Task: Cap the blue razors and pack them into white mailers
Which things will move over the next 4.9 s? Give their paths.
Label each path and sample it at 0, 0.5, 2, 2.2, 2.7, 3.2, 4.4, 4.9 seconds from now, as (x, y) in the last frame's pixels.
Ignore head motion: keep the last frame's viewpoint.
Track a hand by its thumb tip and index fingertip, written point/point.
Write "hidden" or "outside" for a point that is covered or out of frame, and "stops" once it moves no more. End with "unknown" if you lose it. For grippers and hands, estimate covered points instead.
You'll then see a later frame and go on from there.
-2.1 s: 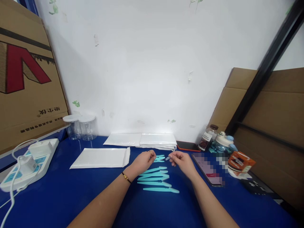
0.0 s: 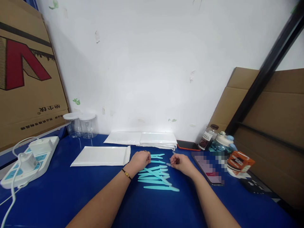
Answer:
left hand: (149, 161)/(149, 162) (149, 161)/(149, 162) (149, 163)/(150, 165) (152, 164)/(152, 164) (149, 160)/(149, 160) (151, 161)/(151, 161) (149, 156)/(149, 155) (148, 154)/(149, 157)
right hand: (173, 166)/(171, 163) (171, 164)/(170, 163) (166, 165)/(164, 165) (169, 163)/(167, 162) (173, 161)/(170, 160) (168, 163)/(167, 161) (175, 156)/(172, 155) (173, 158)/(169, 159)

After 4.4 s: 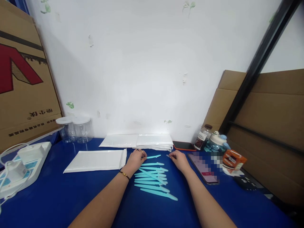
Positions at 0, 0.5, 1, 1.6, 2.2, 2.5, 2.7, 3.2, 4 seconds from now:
white padded mailer: (97, 160) (97, 160) (97, 160) (97, 160) (97, 160) (97, 160) (97, 160) (97, 160) (103, 169)
bunch of blue razors: (153, 179) (153, 179) (153, 179) (161, 182) (164, 168) (165, 165) (162, 180) (178, 185) (176, 179)
left hand: (145, 158)/(146, 157) (144, 157)/(145, 159) (145, 157)/(146, 160) (159, 198)/(161, 168) (161, 180)/(160, 171) (168, 177)/(167, 170) (167, 189)/(169, 180) (136, 197)/(134, 158) (101, 186)/(113, 160)
right hand: (171, 157)/(168, 157) (169, 159)/(166, 160) (167, 161)/(164, 160) (173, 155)/(171, 153) (179, 165)/(177, 156) (157, 179)/(157, 162) (154, 182)/(152, 173) (166, 184)/(166, 180) (172, 166)/(167, 174)

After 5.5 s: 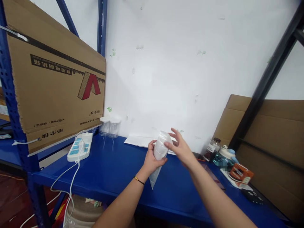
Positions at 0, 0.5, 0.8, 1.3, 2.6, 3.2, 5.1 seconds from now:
white padded mailer: (158, 158) (159, 164) (162, 160) (162, 168) (170, 142) stops
white padded mailer: (139, 141) (139, 141) (139, 141) (139, 141) (139, 141) (141, 154) (144, 145)
left hand: (167, 160)/(156, 141) (160, 170)/(161, 151) (164, 169)/(162, 151) (163, 171)/(163, 162) (141, 161)/(142, 155) (128, 144)/(139, 139) (134, 137)/(137, 135)
right hand: (164, 142)/(169, 129) (173, 158)/(164, 143) (174, 158)/(165, 144) (167, 161)/(163, 164) (147, 141)/(146, 141) (152, 154)/(148, 153) (176, 150)/(174, 148)

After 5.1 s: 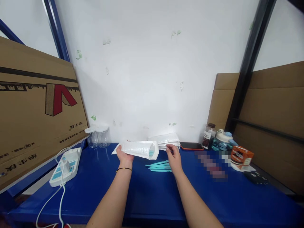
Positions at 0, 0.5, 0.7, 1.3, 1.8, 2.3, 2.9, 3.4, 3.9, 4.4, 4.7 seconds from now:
white padded mailer: (136, 149) (136, 153) (137, 152) (118, 153) (129, 176) (123, 174) (115, 172) stops
bunch of blue razors: (160, 167) (160, 167) (160, 167) (160, 167) (158, 168) (158, 167) (166, 164) (171, 159) stops
left hand: (122, 144)/(125, 141) (125, 144)/(129, 141) (127, 144)/(130, 141) (105, 152)/(106, 148) (126, 189)/(131, 173) unknown
right hand: (168, 148)/(166, 146) (152, 165)/(148, 157) (153, 163)/(150, 162) (169, 163)/(167, 162) (167, 169)/(162, 160) (164, 170)/(160, 162) (166, 163)/(165, 163) (173, 160)/(171, 157) (172, 157)/(172, 159) (169, 162)/(170, 161) (176, 157)/(177, 158)

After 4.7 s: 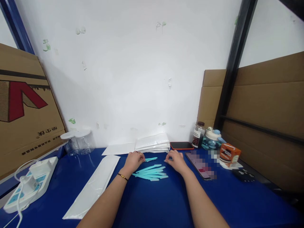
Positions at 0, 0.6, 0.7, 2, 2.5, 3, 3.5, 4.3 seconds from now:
left hand: (145, 161)/(144, 161) (149, 165)/(148, 165) (145, 162)/(144, 162) (148, 168)/(146, 168) (150, 176)/(148, 172) (147, 172)/(146, 167) (150, 166)/(149, 169) (143, 162)/(142, 164)
right hand: (165, 160)/(166, 161) (159, 164)/(160, 166) (163, 160)/(165, 162) (158, 168)/(160, 169) (160, 176)/(163, 174) (162, 175)/(164, 170) (162, 168)/(161, 170) (163, 161)/(164, 164)

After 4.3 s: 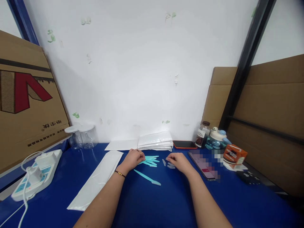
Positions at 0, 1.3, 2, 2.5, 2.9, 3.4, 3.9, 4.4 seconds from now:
blue razor: hidden hidden (150, 157) (152, 160) (153, 160) (147, 180) (150, 181) (150, 181)
clear razor cap: hidden (171, 151) (163, 154) (158, 159) (157, 160) (158, 180) (161, 180) (161, 180)
clear razor cap: hidden hidden hidden hidden hidden hidden (169, 166) (166, 156)
left hand: (146, 159)/(145, 161) (146, 161)/(144, 163) (148, 158)/(147, 160) (149, 161)/(148, 163) (149, 162)/(148, 163) (151, 176)/(150, 174) (145, 165)/(145, 167) (149, 158)/(147, 163)
right hand: (167, 159)/(167, 162) (171, 151)/(170, 152) (164, 153)/(164, 153) (160, 157)/(160, 159) (159, 158)/(159, 160) (161, 176)/(161, 177) (172, 169)/(170, 168) (167, 158)/(167, 158)

